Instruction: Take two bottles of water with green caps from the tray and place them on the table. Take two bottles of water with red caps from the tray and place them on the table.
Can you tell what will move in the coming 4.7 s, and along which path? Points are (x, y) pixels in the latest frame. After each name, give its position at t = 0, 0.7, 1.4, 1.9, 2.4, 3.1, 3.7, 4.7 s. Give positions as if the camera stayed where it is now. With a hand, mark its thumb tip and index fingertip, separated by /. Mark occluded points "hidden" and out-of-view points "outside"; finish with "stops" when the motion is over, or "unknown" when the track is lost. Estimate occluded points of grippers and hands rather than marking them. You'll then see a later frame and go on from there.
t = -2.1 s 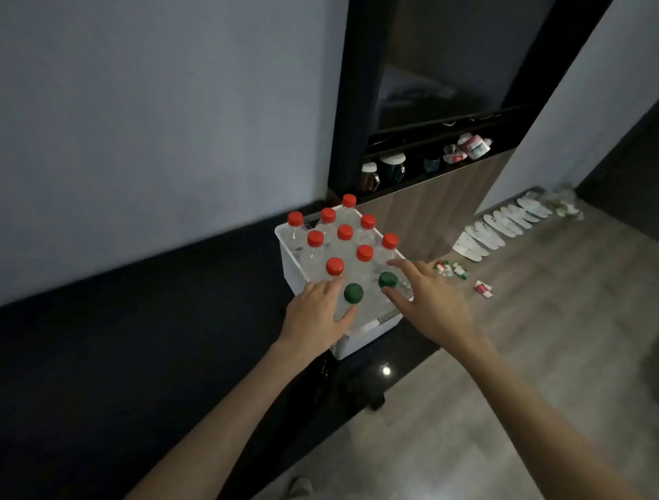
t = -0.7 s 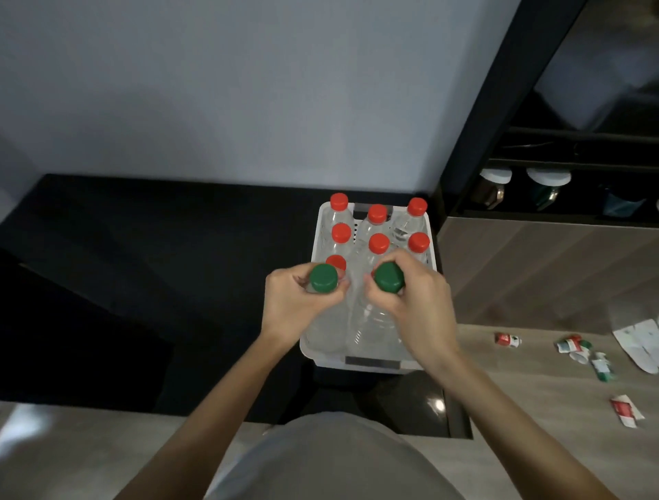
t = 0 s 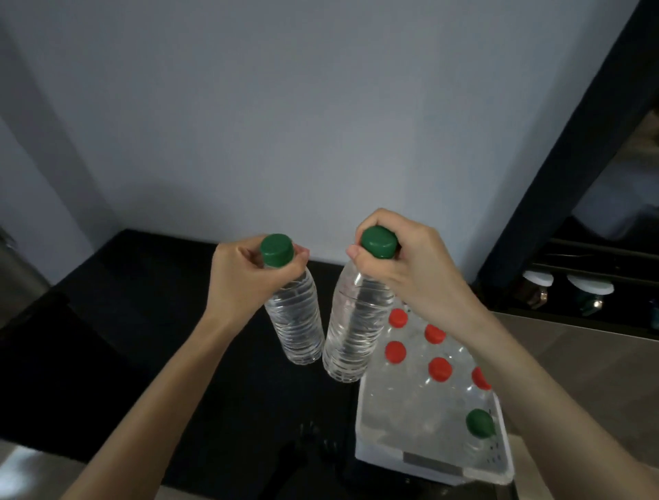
green-capped water bottle: (293, 307) (212, 325) stops
green-capped water bottle: (359, 309) (250, 325) stops
red-capped water bottle: (389, 379) (389, 379) (389, 379) (389, 379) (389, 379) (386, 377) (391, 329) (267, 258)
red-capped water bottle: (425, 394) (425, 394) (425, 394) (425, 394) (425, 394) (421, 391) (436, 346) (310, 272)
left hand: (305, 258)/(302, 252) (221, 304)/(218, 293) (219, 301)/(221, 277) (295, 290)/(306, 270) (399, 388)/(401, 353) (392, 398)/(395, 368) (408, 353)/(403, 317) (273, 258)/(276, 237)
right hand: (345, 252)/(360, 253) (235, 304)/(238, 299) (234, 301)/(245, 282) (349, 309)/(356, 289) (412, 379)/(429, 350) (401, 400)/(420, 370) (411, 348)/(443, 315) (296, 268)/(316, 238)

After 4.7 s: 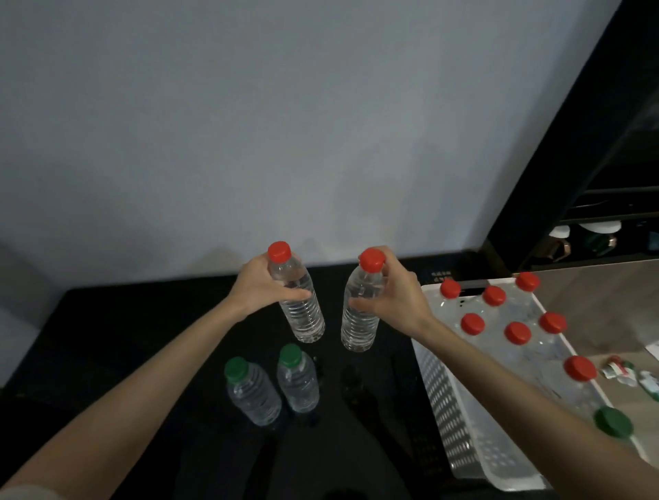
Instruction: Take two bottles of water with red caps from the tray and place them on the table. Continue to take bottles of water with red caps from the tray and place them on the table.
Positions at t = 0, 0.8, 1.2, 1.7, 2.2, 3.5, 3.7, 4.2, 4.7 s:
red-capped water bottle: (298, 296) (290, 313) stops
red-capped water bottle: (362, 302) (327, 311) stops
red-capped water bottle: (463, 345) (463, 345) (463, 345) (463, 345) (463, 345) (480, 326) (491, 323) (386, 396) outside
red-capped water bottle: (501, 355) (501, 355) (501, 355) (501, 355) (501, 355) (544, 341) (568, 330) (483, 375) outside
left hand: (311, 297)/(301, 268) (294, 326)/(303, 291) (293, 294)/(295, 264) (398, 289)/(403, 264) (487, 348)/(482, 314) (518, 348)/(491, 296) (533, 341)/(503, 292) (437, 422)/(397, 355) outside
right hand: (348, 304)/(362, 261) (319, 319)/(321, 284) (325, 300)/(324, 263) (448, 308)/(449, 278) (505, 349)/(519, 314) (519, 349)/(547, 316) (559, 342)/(574, 302) (490, 409)/(489, 337) outside

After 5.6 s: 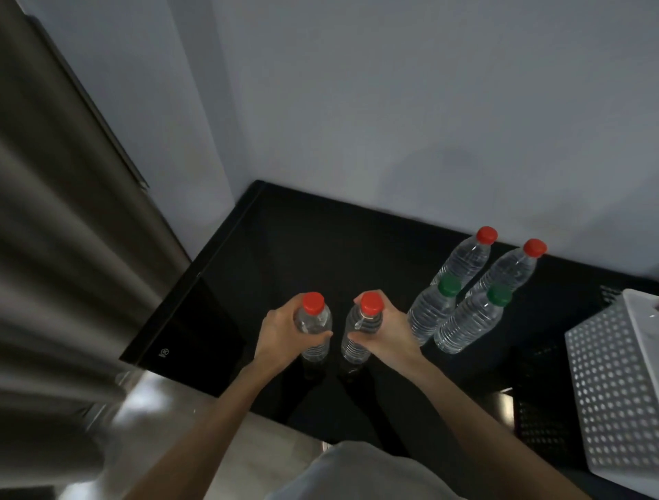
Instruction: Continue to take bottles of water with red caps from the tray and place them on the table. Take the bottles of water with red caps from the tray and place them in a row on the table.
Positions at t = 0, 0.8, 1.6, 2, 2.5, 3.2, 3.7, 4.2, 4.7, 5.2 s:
red-capped water bottle: outside outside outside outside outside outside outside outside (536, 421) (426, 371)
red-capped water bottle: outside outside outside outside outside outside outside outside outside (474, 369)
left hand: (329, 339)/(318, 301) (332, 352)/(320, 308) outside outside outside outside outside outside (572, 406)/(543, 403) (453, 371)/(428, 346)
right hand: (350, 339)/(356, 305) (428, 372)/(437, 326) outside outside outside outside outside outside outside (482, 364)/(484, 341)

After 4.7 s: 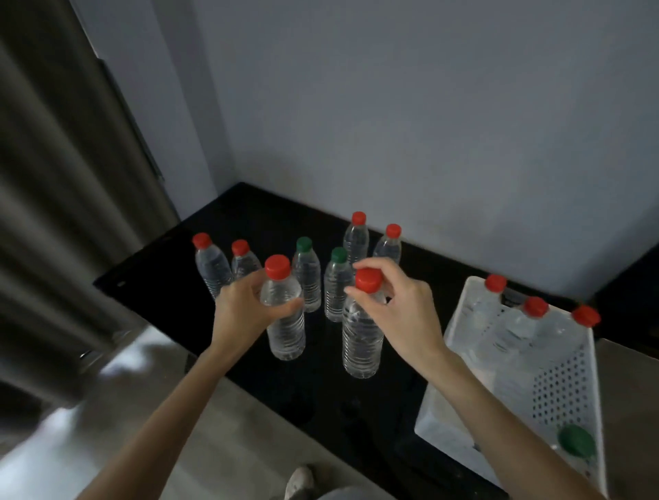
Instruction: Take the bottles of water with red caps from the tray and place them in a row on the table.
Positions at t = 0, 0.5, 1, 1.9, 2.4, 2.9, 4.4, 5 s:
red-capped water bottle: (364, 325) (304, 307) stops
red-capped water bottle: (477, 313) (477, 313) (477, 313) (477, 313) (477, 313) (480, 326) (385, 191) (324, 222)
red-capped water bottle: (510, 336) (510, 336) (510, 336) (510, 336) (510, 336) (518, 335) (429, 237) (375, 269)
left hand: (302, 298)/(281, 292) (287, 304)/(277, 286) (286, 303)/(279, 279) (429, 286)/(431, 248) (505, 309)/(489, 266) (495, 339)/(494, 299) (402, 195)/(396, 174) (332, 231)/(335, 214)
right hand: (345, 294)/(353, 268) (290, 289)/(298, 274) (293, 289)/(295, 269) (483, 301)/(494, 275) (529, 320)/(538, 290) (510, 337)/(524, 309) (422, 219)/(447, 198) (372, 257)/(382, 237)

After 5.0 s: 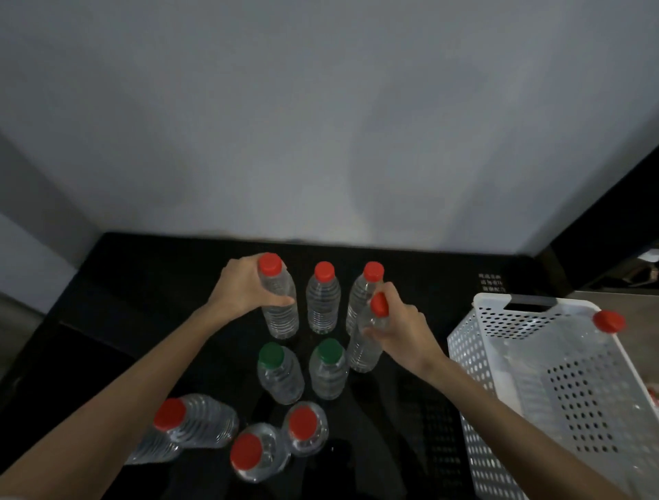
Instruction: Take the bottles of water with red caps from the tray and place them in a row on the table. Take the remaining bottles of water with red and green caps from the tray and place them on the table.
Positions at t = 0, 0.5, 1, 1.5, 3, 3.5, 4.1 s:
green-capped water bottle: outside outside outside outside (588, 386) (561, 381) (584, 403)
red-capped water bottle: (577, 336) (577, 336) (577, 336) (577, 336) (553, 373) (559, 391) (464, 452)
left hand: (293, 305)/(285, 275) (284, 311)/(279, 282) (334, 253)/(323, 210) (580, 318)/(567, 271) (606, 394)/(554, 342) (634, 412)/(563, 362) (555, 483)/(459, 423)
right hand: (364, 325)/(369, 295) (357, 343)/(359, 301) (435, 319)/(435, 281) (653, 380)/(647, 349) (596, 365)/(593, 349) (558, 393)/(557, 349) (606, 434)/(593, 361)

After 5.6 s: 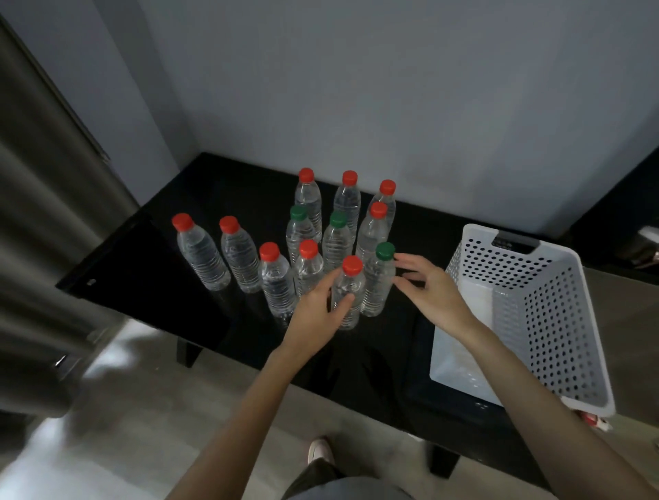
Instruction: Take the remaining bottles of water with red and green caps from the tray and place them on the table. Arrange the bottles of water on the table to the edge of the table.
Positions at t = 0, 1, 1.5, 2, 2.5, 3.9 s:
red-capped water bottle: (202, 254) (202, 254) (202, 254) (202, 254) (203, 251) (195, 122)
red-capped water bottle: (241, 256) (241, 256) (241, 256) (241, 256) (237, 252) (225, 130)
left hand: (352, 295)/(345, 264) (111, 385)/(97, 334) (90, 283)/(77, 232) (186, 251)/(184, 217) (209, 260)/(206, 234) (199, 116)/(200, 115)
right hand: (391, 279)/(390, 255) (225, 361)/(214, 313) (158, 271)/(173, 221) (210, 245)/(228, 203) (214, 249)/(233, 218) (212, 122)/(223, 107)

